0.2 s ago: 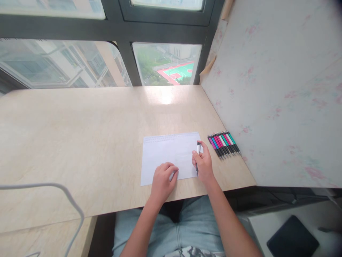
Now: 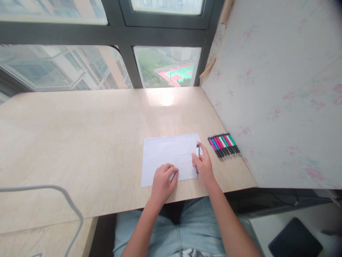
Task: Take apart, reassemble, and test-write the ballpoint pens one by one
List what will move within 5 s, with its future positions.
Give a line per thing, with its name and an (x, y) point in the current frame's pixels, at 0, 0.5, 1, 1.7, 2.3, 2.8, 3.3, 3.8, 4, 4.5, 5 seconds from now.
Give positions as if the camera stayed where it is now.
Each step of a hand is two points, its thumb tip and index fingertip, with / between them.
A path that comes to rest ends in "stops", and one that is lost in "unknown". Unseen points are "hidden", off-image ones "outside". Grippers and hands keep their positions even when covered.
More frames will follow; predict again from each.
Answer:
white ballpoint pen: (198, 159) (201, 152) (199, 154) (210, 147) stops
left hand: (176, 173)/(179, 173) (176, 173)/(179, 173) (176, 173)/(179, 173) (176, 173)/(178, 173) (176, 173)/(178, 173) (176, 175)/(180, 173) (171, 181)/(175, 168) (171, 180)/(172, 167) (171, 180)/(173, 168) (170, 180)/(172, 168) (170, 176)/(175, 170)
right hand: (194, 154)/(197, 144) (200, 154)/(202, 144) (202, 160)/(202, 160) (214, 153)/(214, 153) (214, 153)/(215, 153) (200, 160)/(198, 158) (185, 171)/(182, 160) (184, 171)/(182, 160) (184, 171)/(182, 161) (183, 171)/(182, 161) (211, 151)/(222, 139)

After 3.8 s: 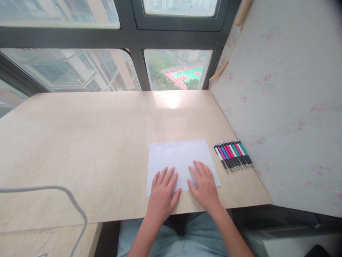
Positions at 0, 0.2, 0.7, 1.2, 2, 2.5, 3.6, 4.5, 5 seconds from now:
bunch of colored ballpoint pens: (234, 156) (234, 156) (234, 156) (231, 152) (235, 149) (197, 155) (134, 147) (127, 155) (127, 153)
left hand: (178, 189)/(179, 175) (178, 189)/(180, 176) (177, 189)/(179, 176) (178, 185)/(183, 179) (187, 194)/(192, 191) (190, 165)/(188, 154) (133, 149)/(133, 150) (127, 155)/(130, 148) (129, 158)/(130, 149)
right hand: (191, 180)/(189, 168) (191, 180)/(189, 168) (190, 180)/(189, 169) (221, 159)/(233, 147) (237, 153)/(240, 150) (192, 153)/(191, 152) (135, 146)/(138, 146) (137, 151)/(133, 153) (146, 152)/(143, 144)

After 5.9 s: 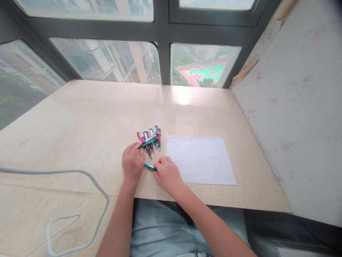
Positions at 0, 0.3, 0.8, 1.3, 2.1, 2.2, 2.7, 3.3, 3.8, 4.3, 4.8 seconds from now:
green ballpoint pen: (150, 167) (169, 176) (208, 183) (186, 175) (156, 163) (156, 163) (156, 163) (151, 169) (156, 169) (214, 165) (219, 152)
left hand: (142, 151)/(142, 144) (161, 165)/(163, 161) (198, 176)/(195, 168) (150, 151)/(151, 143) (193, 177)/(194, 177) (192, 177)/(194, 178) (192, 177)/(194, 178) (150, 172)/(158, 166) (145, 171)/(153, 169) (192, 168)/(189, 163) (194, 158)/(194, 154)
right hand: (155, 172)/(155, 170) (174, 171)/(172, 170) (196, 165)/(194, 163) (185, 179)/(181, 177) (208, 175)/(205, 176) (208, 175)/(205, 176) (209, 176)/(205, 176) (218, 176)/(214, 170) (218, 175)/(215, 167) (208, 168)/(202, 164) (212, 152)/(206, 153)

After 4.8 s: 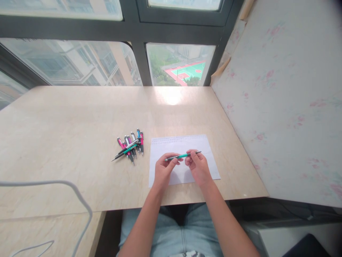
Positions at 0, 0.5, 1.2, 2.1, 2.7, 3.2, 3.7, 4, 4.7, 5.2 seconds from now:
green ballpoint pen: (182, 156) (177, 154) (172, 156) (167, 155) (170, 156) (173, 156) stops
left hand: (177, 160)/(177, 156) (174, 159)/(176, 155) (174, 160)/(177, 156) (169, 156)/(172, 154) (172, 156)/(173, 154) stops
right hand: (193, 152)/(188, 154) (191, 151)/(183, 155) (187, 151)/(188, 165) (183, 154)/(183, 155) (183, 156)/(184, 158) (184, 157)/(184, 157) (184, 158)/(185, 155) (185, 157)/(186, 158) stops

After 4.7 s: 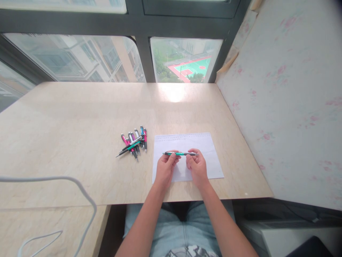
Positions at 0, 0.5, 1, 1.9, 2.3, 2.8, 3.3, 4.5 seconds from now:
green ballpoint pen: (180, 153) (179, 154) (177, 153) (177, 153) (177, 154) (175, 154) stops
right hand: (188, 155)/(189, 153) (190, 154)/(190, 155) (189, 153)/(189, 159) (188, 153)/(187, 160) (190, 154)/(188, 155) (187, 159)/(186, 152) (187, 157)/(188, 148) (191, 156)/(191, 155)

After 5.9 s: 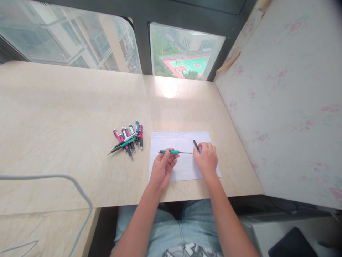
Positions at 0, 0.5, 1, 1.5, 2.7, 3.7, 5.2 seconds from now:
green ballpoint pen: (170, 152) (171, 152) (171, 152) (167, 151) (174, 154) (170, 152) (183, 150)
thin pen ink refill: (186, 153) (187, 153) (186, 157) (186, 153) (189, 162) (188, 148) (188, 147)
right hand: (197, 148)/(198, 147) (201, 149)/(197, 149) (193, 158)/(192, 161) (197, 156)/(195, 157) (197, 166)/(194, 168) (190, 160)/(188, 159) (185, 157)/(187, 159)

